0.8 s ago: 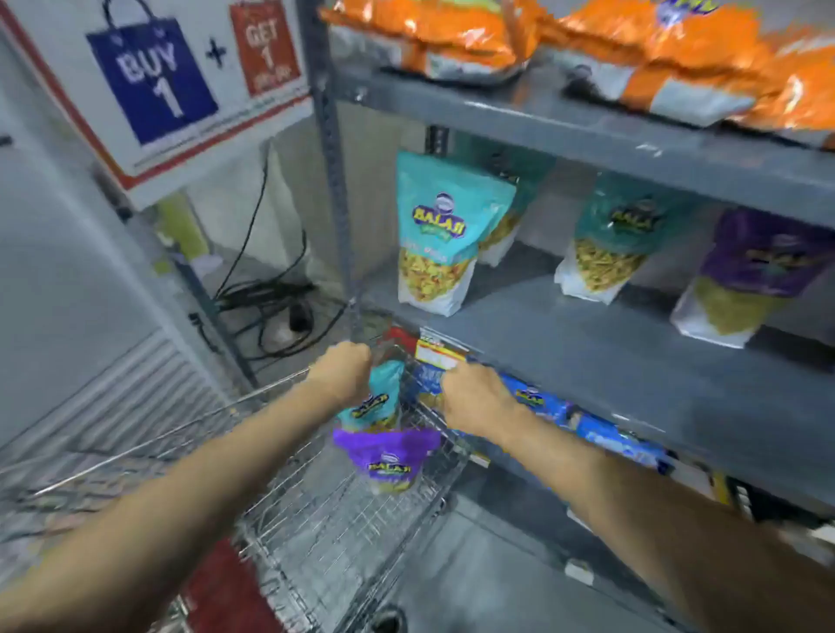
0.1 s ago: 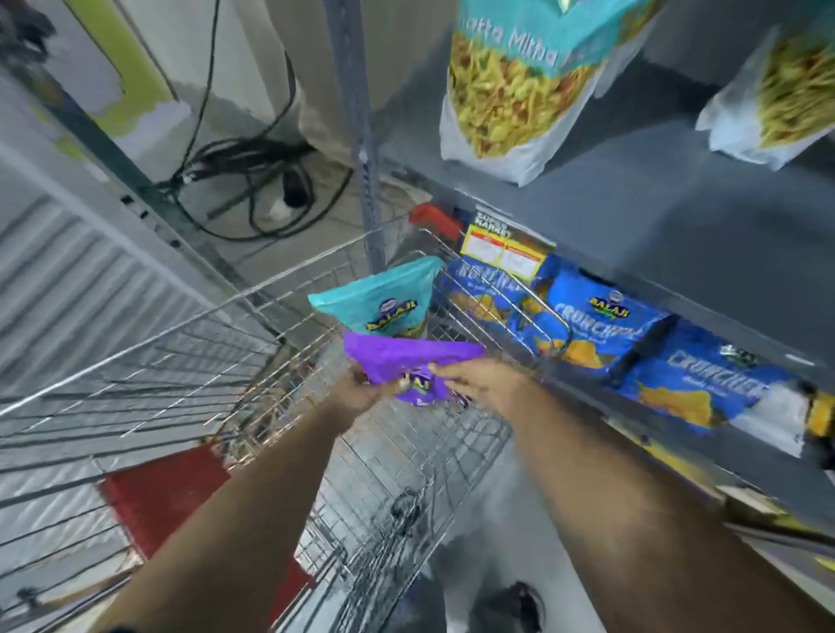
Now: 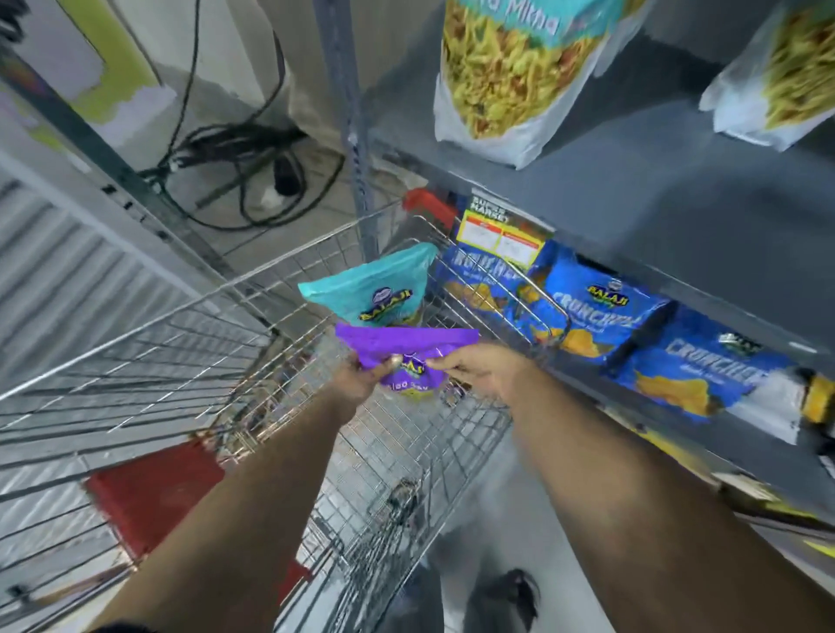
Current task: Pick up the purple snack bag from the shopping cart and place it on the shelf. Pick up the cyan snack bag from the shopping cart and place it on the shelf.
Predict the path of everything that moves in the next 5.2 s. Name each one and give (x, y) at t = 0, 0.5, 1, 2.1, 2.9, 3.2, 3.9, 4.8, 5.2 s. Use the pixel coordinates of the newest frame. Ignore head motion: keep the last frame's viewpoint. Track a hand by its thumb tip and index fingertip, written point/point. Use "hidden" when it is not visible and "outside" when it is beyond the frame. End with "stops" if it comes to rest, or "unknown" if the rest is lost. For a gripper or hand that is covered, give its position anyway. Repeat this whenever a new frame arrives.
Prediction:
purple Aloo Sev snack bag: (408, 360) (463, 299) outside outside stops
cyan Balaji snack bag: (378, 292) (378, 292) (378, 292) (378, 292) (385, 311) (423, 312) outside outside outside
left hand: (395, 368)/(394, 362) (452, 278)/(425, 296) outside (682, 274)/(671, 281) (353, 303)/(350, 306) (374, 251)/(376, 275) outside (778, 180)/(749, 116) (734, 214)/(706, 169)
right hand: (426, 369)/(423, 365) (512, 254)/(496, 254) outside (807, 300)/outside (409, 294)/(411, 287) (476, 273)/(472, 253) outside (824, 181)/outside (776, 230)/(824, 184)

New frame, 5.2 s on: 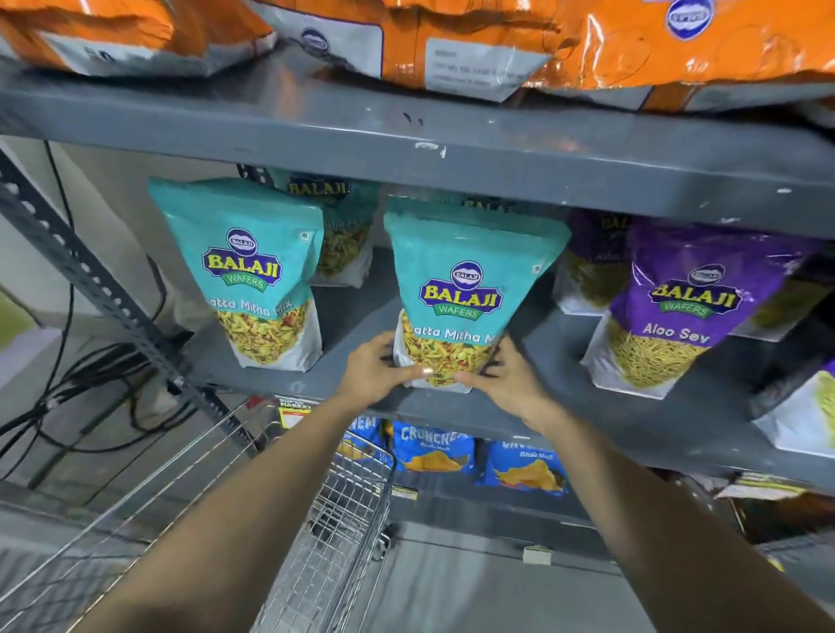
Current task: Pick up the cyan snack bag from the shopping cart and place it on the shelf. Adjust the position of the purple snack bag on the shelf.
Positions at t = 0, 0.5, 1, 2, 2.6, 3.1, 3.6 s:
purple Aloo Sev snack bag: (681, 309) (681, 309) (681, 309) (684, 329) (660, 333) stops
left hand: (428, 373)/(413, 345) (426, 376)/(389, 351) (580, 381)/(565, 386) (645, 295)/(635, 276) (626, 419)/(597, 373) (620, 412)/(599, 369) (579, 408)/(562, 380)
right hand: (454, 377)/(480, 335) (469, 376)/(502, 334) (627, 402)/(643, 400) (804, 284)/(807, 282) (655, 427)/(665, 379) (652, 418)/(670, 374) (685, 434)/(712, 390)

